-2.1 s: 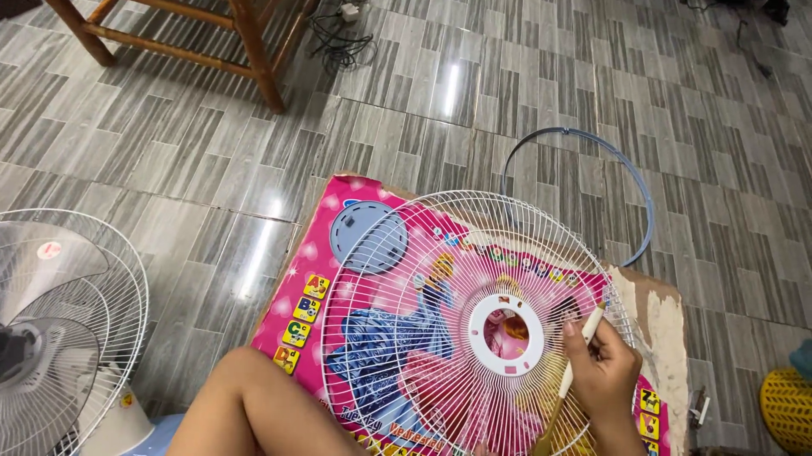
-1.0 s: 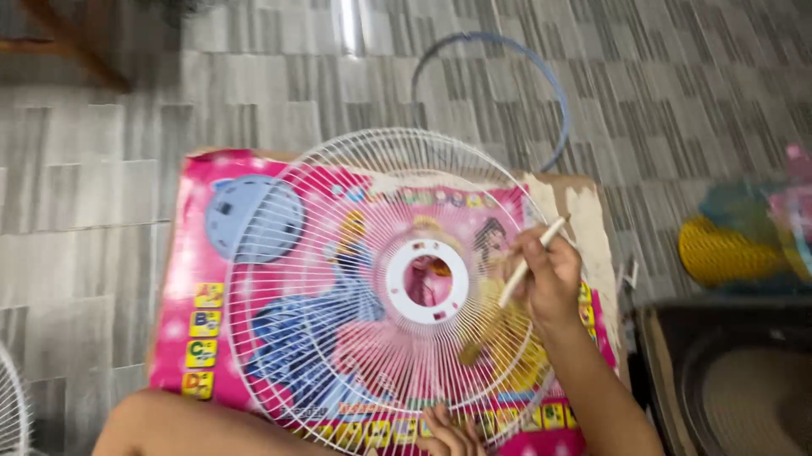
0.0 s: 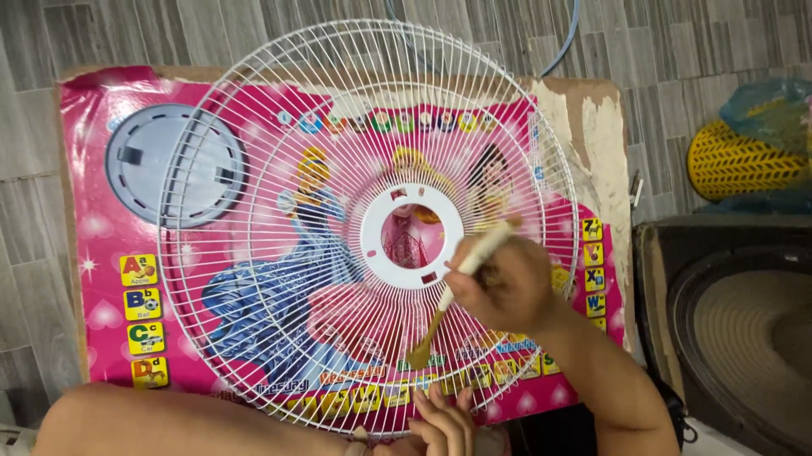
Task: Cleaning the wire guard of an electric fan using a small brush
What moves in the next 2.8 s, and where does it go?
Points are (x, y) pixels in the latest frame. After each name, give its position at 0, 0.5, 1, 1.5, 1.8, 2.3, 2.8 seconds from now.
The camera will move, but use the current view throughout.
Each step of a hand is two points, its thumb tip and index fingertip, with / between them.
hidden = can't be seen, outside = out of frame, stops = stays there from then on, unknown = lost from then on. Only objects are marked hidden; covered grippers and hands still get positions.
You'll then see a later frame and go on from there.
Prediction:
small white-handled brush: (454, 286) (489, 269) (540, 249) (471, 296) (461, 329) (503, 260) (464, 310)
left hand: (425, 392)/(459, 382) (426, 389)/(461, 381) (439, 384)/(465, 382) (445, 382)/(465, 384) (451, 380)/(466, 386) stops
right hand: (451, 272)/(452, 256) (476, 270)/(477, 259) (555, 230)/(552, 233) (464, 283)/(470, 273) (455, 314)/(468, 309) (490, 257)/(495, 259) (470, 284)/(465, 277)

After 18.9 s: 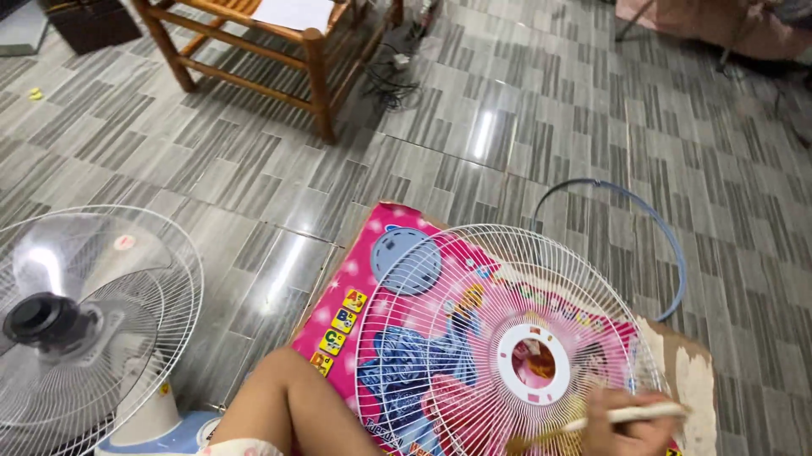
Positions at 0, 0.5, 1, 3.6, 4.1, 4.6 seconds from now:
white wire fan guard: hidden hidden (503, 350) hidden hidden (489, 401)
small white-handled brush: (594, 422) (589, 404) (557, 421) hidden (538, 371) (526, 406)
right hand: (594, 396)/(605, 403) (587, 380)/(616, 383) (584, 387)/(603, 382) unknown

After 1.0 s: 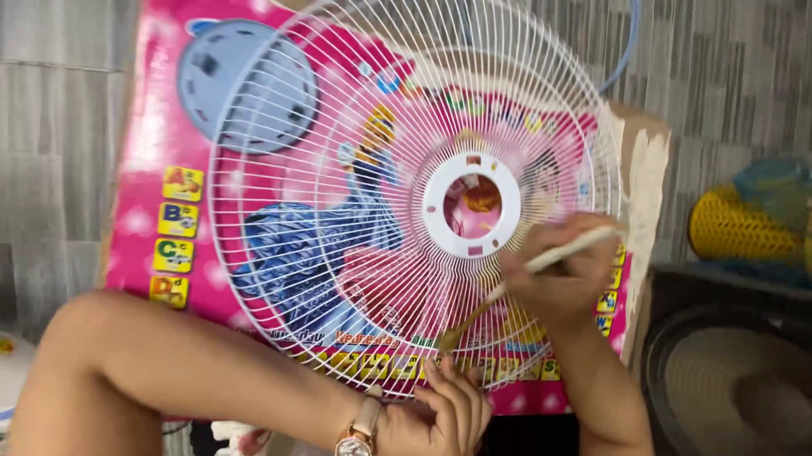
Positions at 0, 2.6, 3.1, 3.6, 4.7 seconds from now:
white wire fan guard: (457, 201) hidden hidden (442, 245) (439, 251)
small white-handled brush: (518, 276) hidden (500, 230) (488, 289) (557, 281)

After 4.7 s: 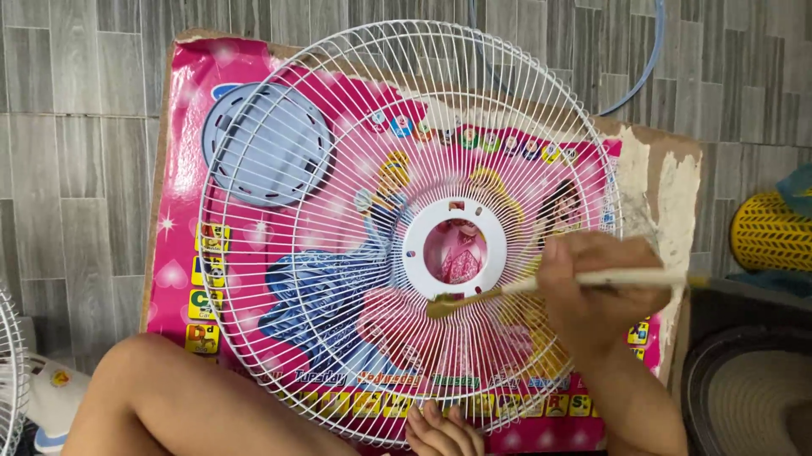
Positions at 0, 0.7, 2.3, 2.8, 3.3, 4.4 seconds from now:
small white-handled brush: (552, 282) (484, 330) (526, 287) (601, 309) (549, 290) (521, 332)
right hand: (556, 244)/(580, 270) (474, 305)/(492, 320) (511, 260)/(529, 280) (673, 291)/(610, 282) (568, 274)/(549, 282) (518, 314)/(521, 311)

